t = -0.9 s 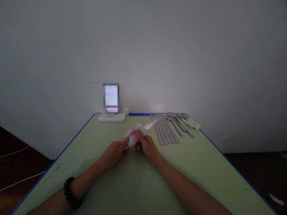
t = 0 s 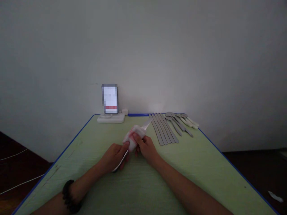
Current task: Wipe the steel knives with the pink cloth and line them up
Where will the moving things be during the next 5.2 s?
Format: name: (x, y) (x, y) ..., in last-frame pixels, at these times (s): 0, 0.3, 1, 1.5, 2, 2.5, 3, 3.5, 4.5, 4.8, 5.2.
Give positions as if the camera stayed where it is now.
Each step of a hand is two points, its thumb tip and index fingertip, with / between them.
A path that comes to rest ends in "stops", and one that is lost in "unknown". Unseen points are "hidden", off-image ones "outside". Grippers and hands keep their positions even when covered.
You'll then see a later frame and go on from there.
steel table knife: (134, 143) (133, 143) (132, 144) (133, 143) (134, 144) (136, 143) (137, 139) (140, 137) stops
pink and white cloth: (134, 136) (134, 136) (133, 137) (134, 136) (133, 136) (137, 134) (139, 131) (145, 128) (160, 121) (153, 125) (154, 124)
left hand: (129, 141)/(127, 162) (129, 141)/(126, 161) (130, 144)/(128, 161) (133, 150)/(127, 163) (132, 151)/(127, 163) (134, 152)/(129, 161) (132, 152)/(130, 156) (133, 149)/(128, 158) (131, 148)/(119, 159) (132, 147)/(121, 159) (132, 149)/(122, 158)
right hand: (133, 133)/(134, 143) (133, 132)/(134, 143) (132, 133)/(133, 144) (133, 133)/(134, 144) (134, 132)/(134, 143) (140, 128)/(138, 139) (141, 127)/(138, 135) (151, 122)/(147, 130) (165, 116)/(160, 128) (157, 121)/(152, 134) (159, 119)/(155, 130)

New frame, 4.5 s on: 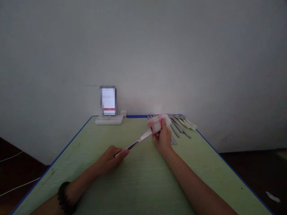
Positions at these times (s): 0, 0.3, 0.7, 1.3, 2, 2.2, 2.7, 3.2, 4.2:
steel table knife: (140, 139) (139, 139) (140, 138) (138, 137) (138, 137) (142, 138) (142, 137) (139, 132) (145, 133)
pink and white cloth: (158, 123) (151, 126) (152, 125) (138, 134) (140, 132) (150, 127) (150, 127) (135, 140) (141, 135)
left hand: (129, 150)/(117, 161) (129, 149)/(118, 162) (130, 151)/(119, 160) (129, 148)/(119, 160) (130, 150)/(122, 160) (130, 152)/(125, 162) (131, 150)/(126, 161) (130, 148)/(128, 158) (131, 149)/(128, 159)
right hand: (163, 118)/(158, 129) (155, 122)/(150, 136) (157, 120)/(153, 132) (141, 128)/(140, 141) (142, 127)/(141, 138) (152, 122)/(149, 131) (151, 123)/(148, 133) (135, 134)/(134, 142) (140, 132)/(138, 135)

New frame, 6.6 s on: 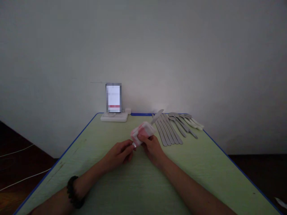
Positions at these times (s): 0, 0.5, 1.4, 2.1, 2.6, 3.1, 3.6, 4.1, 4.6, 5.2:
left hand: (135, 146)/(134, 152) (134, 145)/(133, 152) (135, 146)/(131, 154) (135, 145)/(131, 153) (136, 146)/(129, 155) (136, 145)/(131, 155) (135, 147)/(130, 157) (135, 145)/(130, 155) (134, 144)/(130, 154) (134, 142)/(130, 152)
right hand: (138, 135)/(138, 134) (138, 135)/(138, 134) (135, 137)/(136, 141) (137, 135)/(136, 138) (136, 134)/(135, 139) (138, 133)/(136, 138) (141, 131)/(138, 135) (141, 131)/(137, 136) (143, 133)/(139, 135) (142, 133)/(139, 136)

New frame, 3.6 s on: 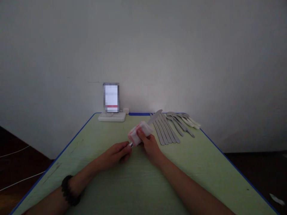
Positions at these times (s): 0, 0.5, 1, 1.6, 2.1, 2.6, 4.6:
steel table knife: (144, 129) (146, 129) (146, 128) (144, 125) (143, 130) (143, 131) (150, 135)
right hand: (138, 130)/(135, 135) (138, 130)/(134, 136) (140, 132)/(136, 134) (139, 132)/(137, 135) (142, 128)/(139, 129) (143, 128)/(142, 132) unknown

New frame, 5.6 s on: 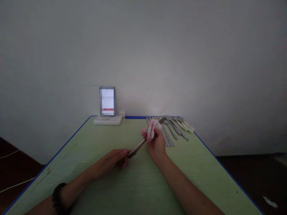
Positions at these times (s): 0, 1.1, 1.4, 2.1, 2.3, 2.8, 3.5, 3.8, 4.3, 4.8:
pink and white cloth: (152, 129) (135, 138) (135, 137) (135, 139) (134, 139) (137, 138) (135, 139) (135, 138) (137, 138) (135, 140)
left hand: (129, 150)/(134, 159) (129, 151)/(125, 161) (127, 146)/(126, 154) (126, 147)/(124, 156) (123, 145)/(120, 153) (126, 150)/(123, 154) (126, 147)/(127, 148) (127, 149)/(127, 150) (127, 150)/(126, 152) (128, 152)/(127, 159)
right hand: (152, 127)/(150, 129) (138, 133)/(133, 137) (136, 134)/(132, 136) (131, 137)/(130, 144) (129, 139)/(129, 145) (131, 137)/(130, 143) (133, 137)/(129, 139) (134, 136)/(128, 140) (136, 135)/(131, 144) (132, 137)/(132, 147)

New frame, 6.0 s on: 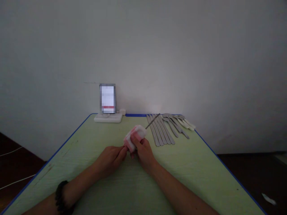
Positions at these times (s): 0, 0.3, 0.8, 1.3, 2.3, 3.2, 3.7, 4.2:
steel table knife: (141, 133) (142, 133) (141, 132) (142, 134) (134, 135) (137, 135) stops
left hand: (127, 148)/(127, 159) (130, 150)/(130, 158) (129, 150)/(128, 158) (127, 146)/(126, 158) (126, 147)/(122, 151) (129, 149)/(125, 159) (130, 149)/(127, 157) (127, 148)/(126, 153)
right hand: (131, 135)/(130, 144) (132, 135)/(131, 141) (131, 134)/(129, 145) (134, 134)/(131, 137) (134, 133)/(131, 136) (132, 136)/(130, 137) (132, 136)/(131, 139) unknown

